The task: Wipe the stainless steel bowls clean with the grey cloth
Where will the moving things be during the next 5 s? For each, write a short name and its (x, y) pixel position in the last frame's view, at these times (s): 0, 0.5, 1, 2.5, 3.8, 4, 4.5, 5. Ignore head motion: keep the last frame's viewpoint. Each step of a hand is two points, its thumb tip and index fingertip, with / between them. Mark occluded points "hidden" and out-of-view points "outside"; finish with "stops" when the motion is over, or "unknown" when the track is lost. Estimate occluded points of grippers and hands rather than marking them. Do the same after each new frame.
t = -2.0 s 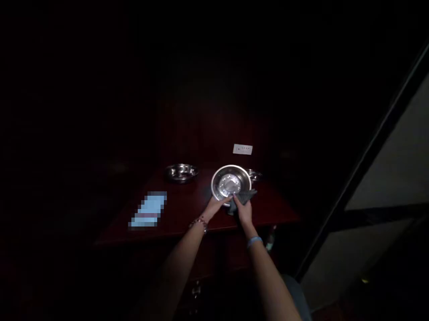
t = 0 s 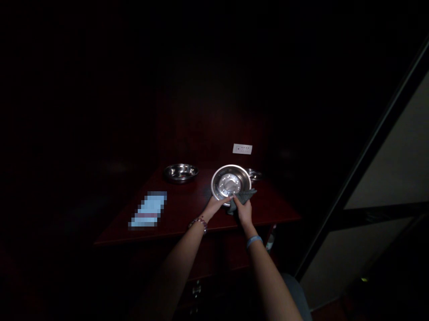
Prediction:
left hand: (233, 197)/(230, 189) (226, 190)/(226, 189) unknown

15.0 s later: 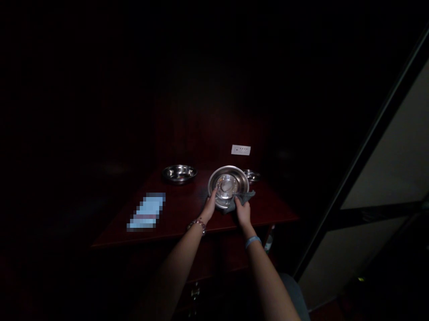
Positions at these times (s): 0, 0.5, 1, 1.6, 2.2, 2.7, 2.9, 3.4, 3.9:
grey cloth: (241, 199) (241, 198) (241, 199) (241, 198) (241, 198) (243, 198) (246, 197) (250, 195) (243, 191)
left hand: (217, 186)/(221, 187) (216, 188)/(221, 188) (216, 187)/(220, 187) (216, 187)/(221, 189) (211, 186)/(215, 185) (225, 193)/(224, 187) (217, 189)/(219, 188) stops
right hand: (236, 197)/(234, 196) (235, 197)/(234, 197) (235, 197)/(234, 197) (236, 197)/(234, 196) (236, 197)/(234, 196) (238, 196)/(236, 195) (239, 195)/(241, 193) (243, 194)/(257, 195) (238, 193)/(246, 187)

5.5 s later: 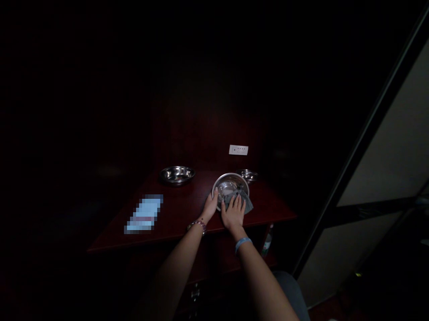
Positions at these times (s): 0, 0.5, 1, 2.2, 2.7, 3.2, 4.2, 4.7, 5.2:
deep stainless steel bowl: (231, 193) (230, 192) (231, 194) (233, 195) (234, 194) (230, 194) (227, 191) (227, 198) (226, 200)
grey cloth: (239, 202) (233, 204) (230, 195) (239, 196) (239, 205) (227, 205) (245, 194) (249, 200) (242, 198)
left hand: (217, 188)/(222, 190) (217, 188)/(222, 191) (218, 188)/(221, 190) (220, 191)/(224, 192) (220, 191)/(224, 193) (216, 189)/(218, 189) (205, 185)/(218, 184) (210, 186)/(213, 191) (211, 186)/(215, 193)
right hand: (222, 202)/(234, 197) (218, 209)/(222, 202) (219, 205)/(216, 204) (230, 203)/(235, 193) (226, 209)/(234, 201) (215, 215)/(218, 205) (241, 193)/(235, 188) (249, 197)/(237, 195) (246, 198)/(241, 188)

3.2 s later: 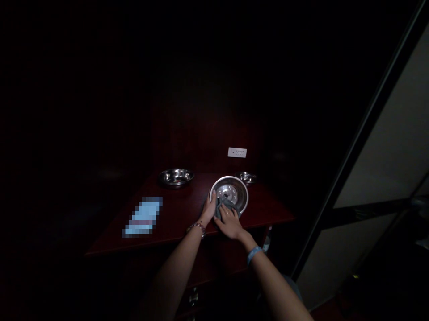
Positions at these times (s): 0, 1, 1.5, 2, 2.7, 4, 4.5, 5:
grey cloth: (227, 207) (244, 196) (248, 202) (241, 200) (224, 189) (229, 200) (229, 195) (234, 195)
left hand: (215, 191)/(217, 191) (205, 187)/(217, 187) (209, 189)/(213, 193) (210, 188)/(214, 195) (213, 193)/(216, 195) (214, 189)/(217, 197) stops
right hand: (215, 217)/(217, 207) (240, 195)/(234, 190) (248, 199)/(236, 197) (246, 200)/(240, 190) (214, 197)/(214, 188) (218, 209)/(216, 195) (215, 198)/(220, 184) (224, 193)/(229, 183)

